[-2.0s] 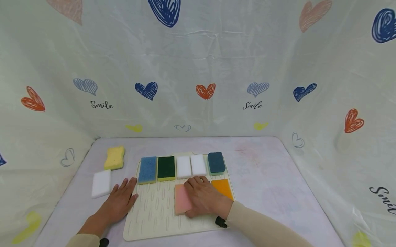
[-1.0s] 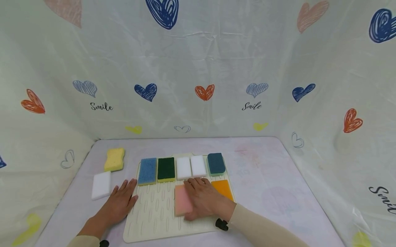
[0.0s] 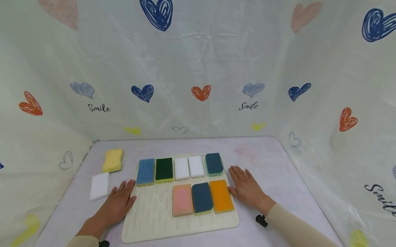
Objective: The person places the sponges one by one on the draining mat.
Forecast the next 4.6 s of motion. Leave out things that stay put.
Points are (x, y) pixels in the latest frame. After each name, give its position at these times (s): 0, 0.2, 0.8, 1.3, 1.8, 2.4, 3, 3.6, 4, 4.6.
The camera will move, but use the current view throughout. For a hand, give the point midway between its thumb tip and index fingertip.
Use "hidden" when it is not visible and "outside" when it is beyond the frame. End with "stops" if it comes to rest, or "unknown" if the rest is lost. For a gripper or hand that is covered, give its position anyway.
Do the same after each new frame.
white rectangular sponge: (100, 186) (100, 186) (100, 186) (100, 186) (100, 186) (101, 185) (100, 185) (98, 183) (100, 180) (123, 185)

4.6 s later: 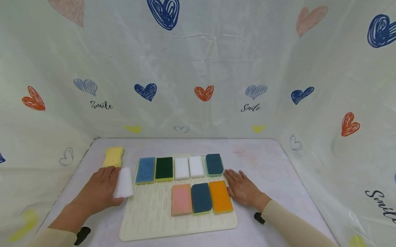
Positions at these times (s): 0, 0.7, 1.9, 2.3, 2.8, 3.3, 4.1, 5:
white rectangular sponge: (123, 183) (153, 197) (163, 200) stops
left hand: (116, 187) (149, 202) (159, 205) (160, 204) (158, 201) (127, 163) (106, 158) (106, 156)

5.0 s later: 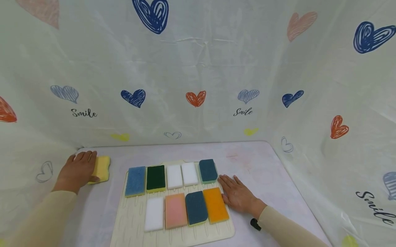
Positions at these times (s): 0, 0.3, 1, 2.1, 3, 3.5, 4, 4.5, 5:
yellow wavy sponge: (100, 169) (100, 169) (99, 168) (104, 172) (119, 198) (125, 218) (130, 225) (135, 225) (135, 224)
left hand: (91, 169) (90, 169) (92, 170) (94, 171) (110, 194) (119, 214) (125, 221) (130, 222) (130, 222)

